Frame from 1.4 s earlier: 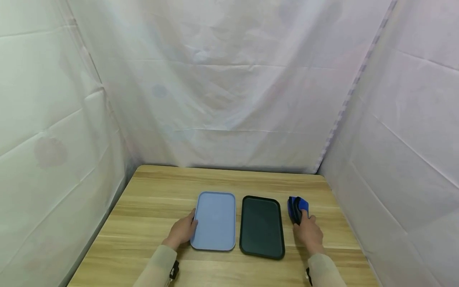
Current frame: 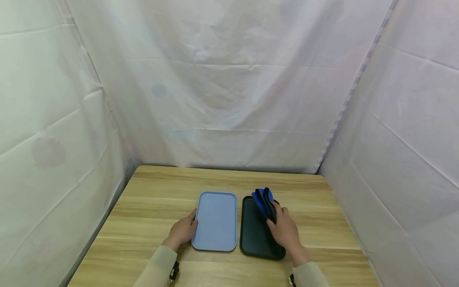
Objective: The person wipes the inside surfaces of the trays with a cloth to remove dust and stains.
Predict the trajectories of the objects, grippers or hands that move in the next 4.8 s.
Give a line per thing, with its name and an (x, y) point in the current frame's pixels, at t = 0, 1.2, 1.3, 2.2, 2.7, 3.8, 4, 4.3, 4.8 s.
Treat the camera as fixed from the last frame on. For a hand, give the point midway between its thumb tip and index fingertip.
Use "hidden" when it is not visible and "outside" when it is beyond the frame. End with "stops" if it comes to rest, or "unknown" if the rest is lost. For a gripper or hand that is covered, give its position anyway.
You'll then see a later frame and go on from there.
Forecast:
folded blue and black cloth: (265, 204) (232, 202) (232, 202) (228, 205) (223, 205) (212, 205) (211, 204) (208, 205) (207, 208)
right hand: (270, 211) (233, 207) (231, 208) (223, 210) (218, 209) (207, 211) (205, 211) (202, 213) (199, 218)

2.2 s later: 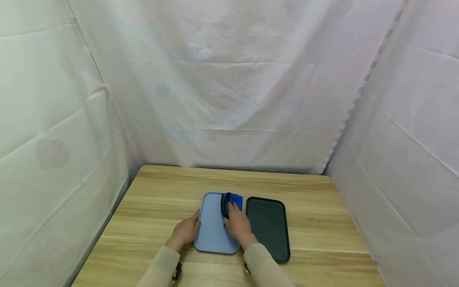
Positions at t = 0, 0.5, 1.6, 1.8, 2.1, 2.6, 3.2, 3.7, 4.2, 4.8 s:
folded blue and black cloth: (231, 206) (226, 206) (215, 206) (213, 206) (211, 206) (210, 210) (210, 215) (210, 219) (210, 221) (211, 223)
right hand: (226, 211) (221, 210) (210, 212) (208, 212) (205, 214) (202, 218) (202, 225) (201, 229) (200, 232) (205, 235)

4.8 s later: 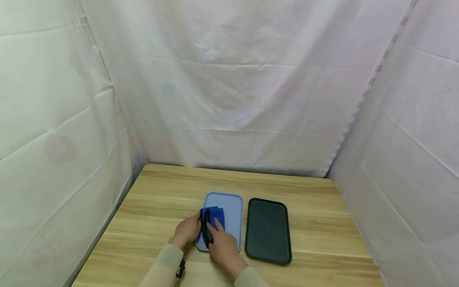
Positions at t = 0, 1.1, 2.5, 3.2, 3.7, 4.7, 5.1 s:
folded blue and black cloth: (213, 223) (221, 224) (230, 222) (231, 216) (232, 210) (230, 208) (225, 207)
right hand: (207, 235) (216, 237) (224, 232) (225, 224) (225, 218) (222, 214) (218, 214)

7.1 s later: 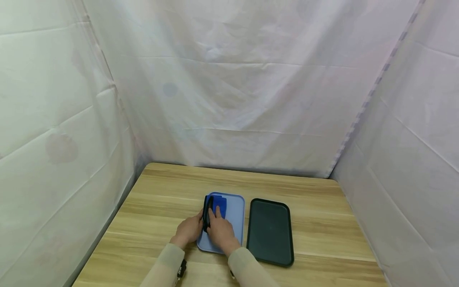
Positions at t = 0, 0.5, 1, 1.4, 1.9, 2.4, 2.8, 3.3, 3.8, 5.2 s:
folded blue and black cloth: (214, 210) (214, 213) (214, 218) (213, 220) (214, 224) (216, 224) (220, 225) (225, 225) (229, 224) (232, 213)
right hand: (207, 219) (207, 222) (207, 227) (205, 231) (208, 236) (211, 238) (215, 238) (218, 238) (222, 234) (227, 220)

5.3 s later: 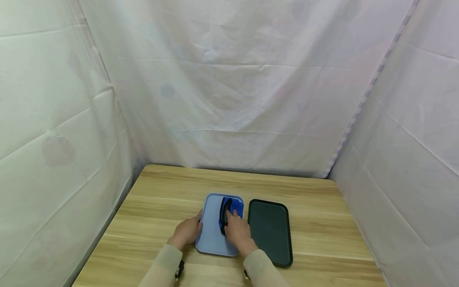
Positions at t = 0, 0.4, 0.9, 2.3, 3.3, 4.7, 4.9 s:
folded blue and black cloth: (230, 213) (231, 211) (231, 209) (220, 208) (214, 208) (213, 217) (212, 219)
right hand: (225, 220) (226, 217) (226, 215) (213, 214) (207, 216) (206, 227) (205, 228)

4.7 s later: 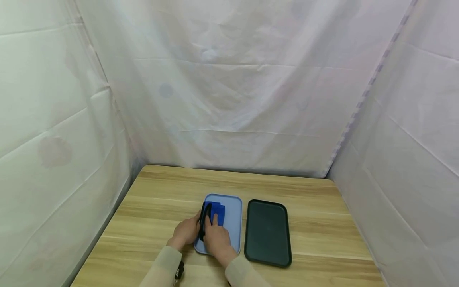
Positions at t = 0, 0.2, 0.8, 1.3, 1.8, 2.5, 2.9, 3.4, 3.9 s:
folded blue and black cloth: (212, 218) (211, 219) (211, 224) (212, 225) (214, 226) (221, 227) (225, 226) (227, 223) (228, 219)
right hand: (205, 227) (204, 229) (204, 234) (206, 237) (209, 239) (216, 238) (219, 238) (222, 233) (224, 227)

